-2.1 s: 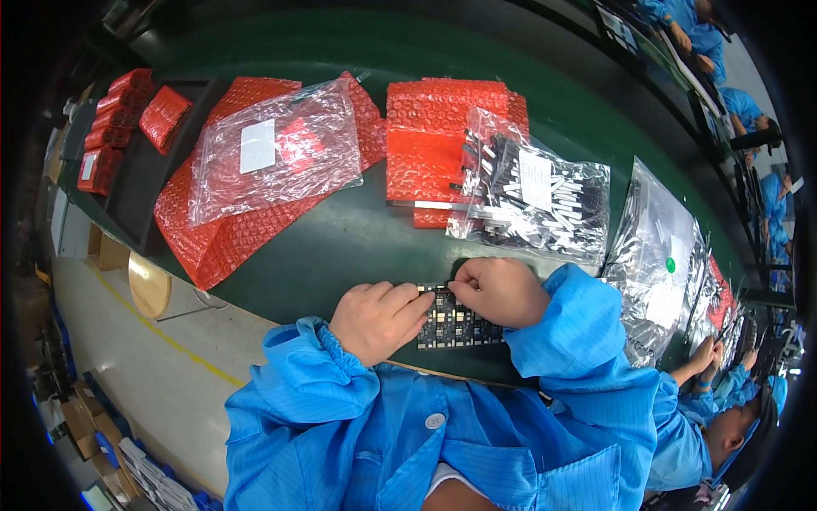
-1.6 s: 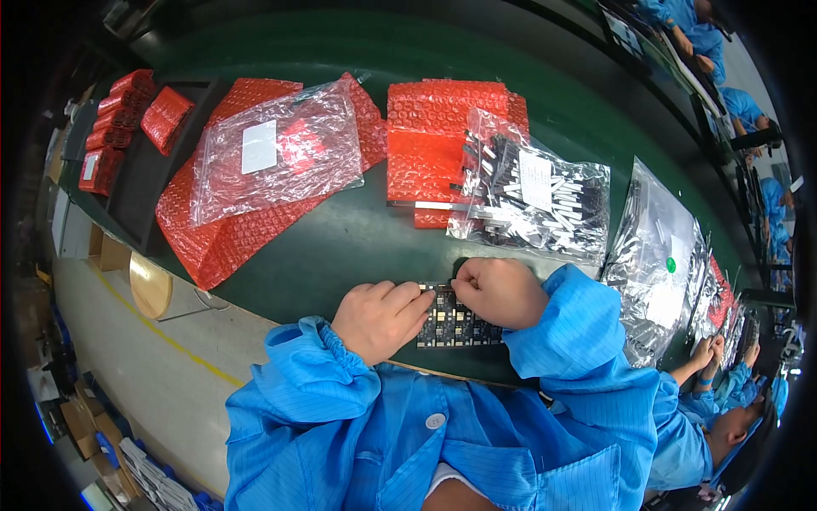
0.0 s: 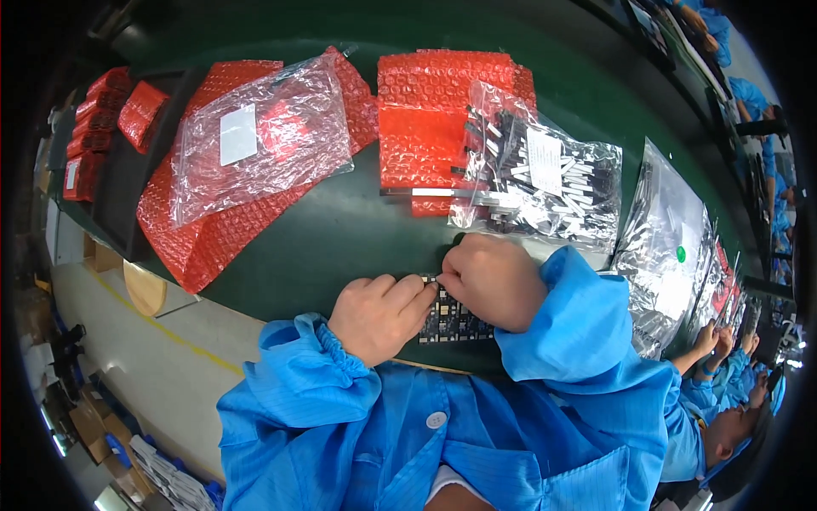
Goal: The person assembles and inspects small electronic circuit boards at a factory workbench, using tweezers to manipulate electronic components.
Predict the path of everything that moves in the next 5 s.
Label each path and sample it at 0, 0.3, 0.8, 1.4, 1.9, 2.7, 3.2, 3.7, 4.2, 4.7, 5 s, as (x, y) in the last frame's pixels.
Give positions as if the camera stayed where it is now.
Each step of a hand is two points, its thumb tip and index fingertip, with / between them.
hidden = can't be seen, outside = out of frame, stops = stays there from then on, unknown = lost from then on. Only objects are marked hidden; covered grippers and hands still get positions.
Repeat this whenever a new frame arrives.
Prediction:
black circuit board panel: (454, 313) (462, 312) (473, 311) (473, 311) (459, 302) (445, 296) (444, 296) (443, 296) (456, 303) stops
black and white flex cable: (434, 277) (446, 280) (503, 277) stops
black and white flex cable: (457, 193) (457, 193) (450, 193) (469, 367) (528, 306) (500, 302) (500, 304) (499, 304) (523, 306) (575, 310) (575, 310)
black and white flex cable: hidden hidden hidden hidden hidden hidden hidden hidden hidden (456, 167) (439, 172)
left hand: (419, 312)/(431, 288) (420, 312)/(433, 290) (375, 183)/(373, 176) (453, 392)/(463, 380) (409, 342)/(427, 321) (475, 337)/(493, 313) (476, 337)/(497, 314) (475, 338)/(496, 312) (435, 190)/(429, 168) (415, 151)/(415, 133) (369, 141)/(368, 129)
right hand: (445, 279)/(455, 275) (461, 283)/(463, 268) (557, 309)/(560, 285) (491, 380)/(500, 351) (535, 310)/(540, 304) (510, 306)/(513, 305) (509, 305)/(516, 303) (508, 303)/(514, 302) (520, 318)/(529, 299) (628, 304)/(634, 294) (621, 304)/(628, 293)

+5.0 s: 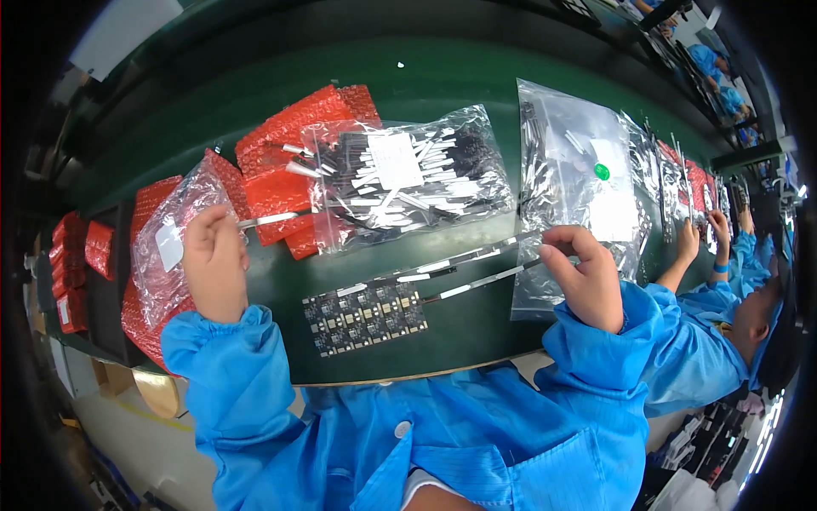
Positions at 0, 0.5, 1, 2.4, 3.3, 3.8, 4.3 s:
black and white flex cable: (304, 213) (198, 283) (372, 385) (392, 305) (390, 306) (391, 307) (410, 280)
left hand: (238, 217)/(237, 207) (150, 359)/(124, 343) (390, 405)/(385, 405) (392, 340)/(398, 315) stops
right hand: (540, 252)/(546, 237) (556, 238)/(563, 215) (415, 397)/(398, 381) (414, 304)/(421, 300) (411, 304)/(419, 302) (411, 306)/(419, 300) (416, 289)/(415, 269)

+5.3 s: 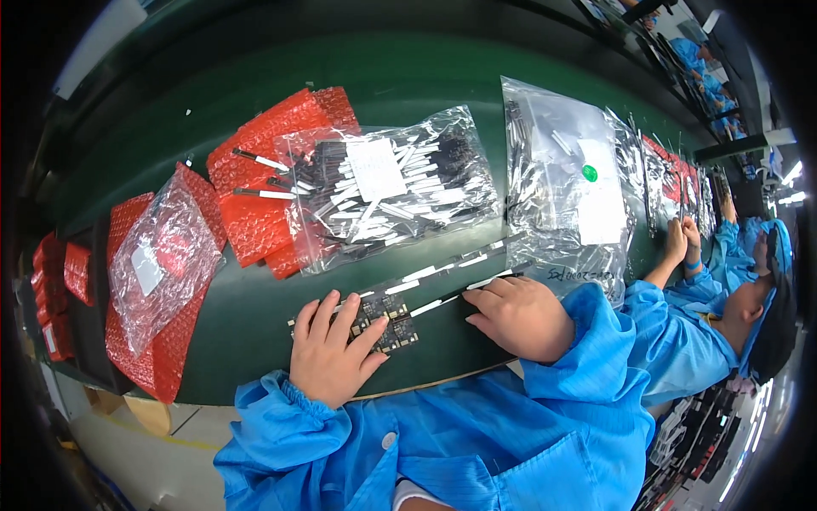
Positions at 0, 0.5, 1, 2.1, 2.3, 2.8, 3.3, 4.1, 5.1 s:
black circuit board panel: (360, 326) (358, 324) (338, 338) stops
black and white flex cable: hidden hidden hidden hidden hidden hidden (298, 213) (294, 206) (345, 359)
left hand: (376, 360)/(380, 324) (373, 360)/(378, 326) (270, 239)/(255, 221) (272, 247)/(262, 224) (279, 240)/(272, 221) (296, 223)/(291, 200) (309, 219)/(300, 200) (231, 219)/(238, 221) (320, 363)/(335, 360)
right hand: (476, 323)/(467, 297) (474, 321)/(469, 290) (478, 327)/(472, 297) (410, 368)/(379, 326) (410, 370)/(379, 327) (408, 363)/(398, 354) (406, 357)/(397, 348) (404, 353)/(397, 342) (363, 371)/(345, 350)

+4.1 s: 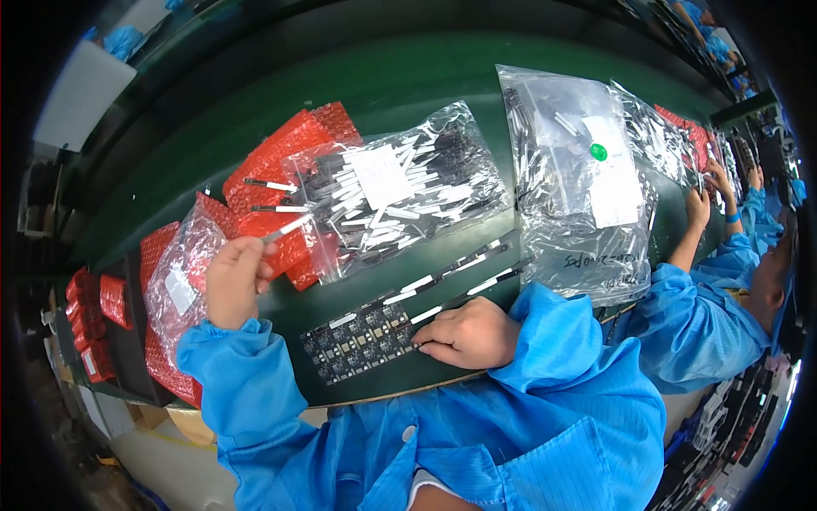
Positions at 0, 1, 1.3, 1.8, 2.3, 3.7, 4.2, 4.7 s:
black and white flex cable: (310, 218) (362, 359) (383, 326) (389, 329) (388, 329) (386, 329) hidden hidden
black and white flex cable: (291, 208) (291, 208) (291, 208) (291, 208) (291, 208) (291, 208) (291, 208) (248, 297)
left hand: (252, 238)/(259, 239) (340, 364)/(355, 361) (360, 363)/(361, 351) (388, 360)/(382, 350) (388, 361)/(380, 343) (387, 363)/(380, 343) (265, 216)/(258, 207) (225, 347)/(211, 345)
right hand: (427, 350)/(420, 340) (379, 369)/(359, 351) (396, 334)/(392, 322) (394, 333)/(404, 326) (394, 327)/(406, 325) (390, 329)/(402, 323) (403, 346)/(397, 323) (414, 316)/(403, 284)

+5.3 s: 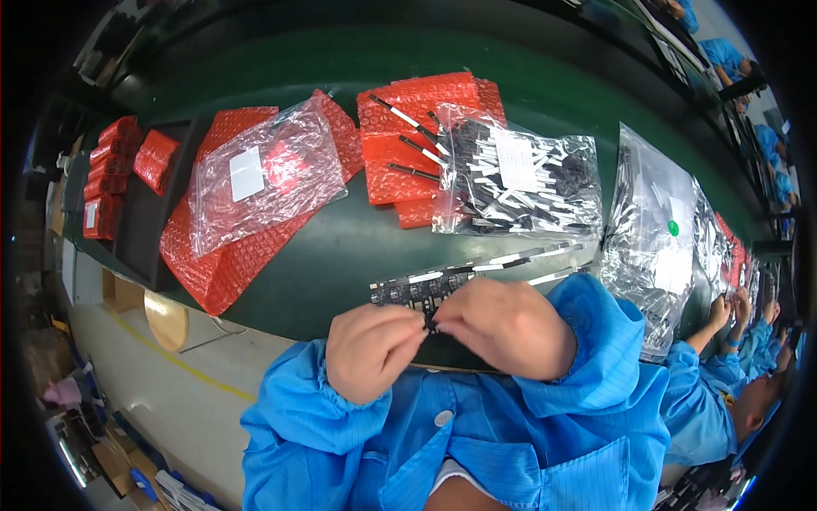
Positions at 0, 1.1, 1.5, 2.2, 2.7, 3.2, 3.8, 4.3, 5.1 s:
black and white flex cable: (431, 327) (442, 303) (442, 301) (439, 301) (438, 304) (438, 302) hidden hidden hidden
black and white flex cable: (419, 174) (419, 174) (419, 174) (419, 174) (419, 174) (419, 174) (381, 202) (344, 232) (433, 287)
left hand: (418, 339)/(416, 327) (423, 332)/(427, 315) (423, 331)/(429, 314) (423, 329)/(430, 314) (421, 329)/(430, 315) (422, 331)/(428, 316) (393, 185)/(393, 173) (315, 243)/(314, 241) (372, 346)/(384, 343)
right hand: (448, 331)/(443, 315) (448, 307)/(453, 299) (446, 305)/(452, 296) (445, 304)/(452, 297) (445, 305)/(452, 300) (443, 306)/(450, 300) (476, 318)/(477, 295) (488, 311)/(488, 287) (456, 254)/(438, 261)

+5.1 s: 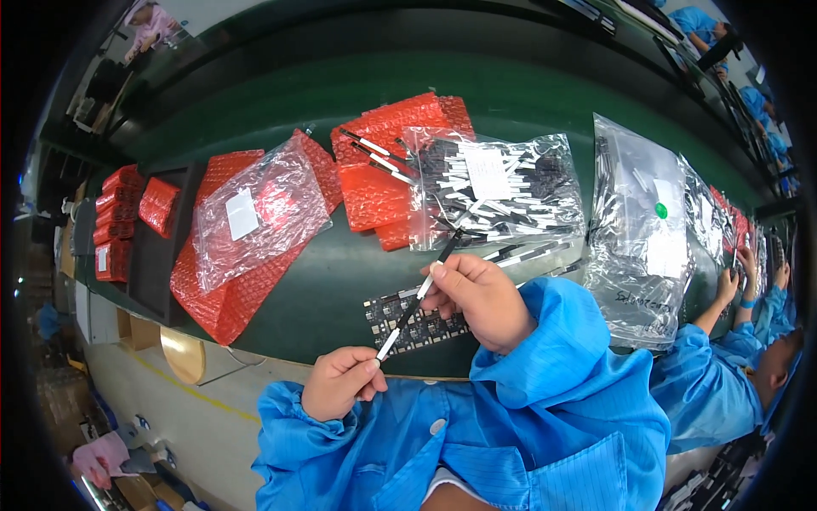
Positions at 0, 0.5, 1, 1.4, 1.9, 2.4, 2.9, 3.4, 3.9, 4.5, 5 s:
black and white flex cable: (416, 301) (436, 290) (436, 319) (424, 323) (435, 292) (422, 319) (423, 319) (424, 319) (418, 320) (417, 321) (450, 314)
left hand: (369, 363)/(381, 359) (382, 368)/(386, 332) (410, 361)/(409, 344) (394, 349)/(390, 334) (394, 349)/(388, 334) (402, 352)/(399, 334) (405, 351)/(404, 332) (405, 349)/(405, 333) (404, 348)/(407, 334) (401, 346)/(406, 333) (369, 193)/(364, 185)
right hand: (432, 268)/(418, 277) (462, 248)/(460, 264) (439, 362)/(440, 341) (426, 334)/(427, 321) (432, 299)/(439, 293) (422, 321)/(432, 319) (422, 321)/(432, 316) (423, 320)/(435, 317) (421, 321)/(433, 317) (420, 322)/(430, 319) (451, 310)/(452, 298)

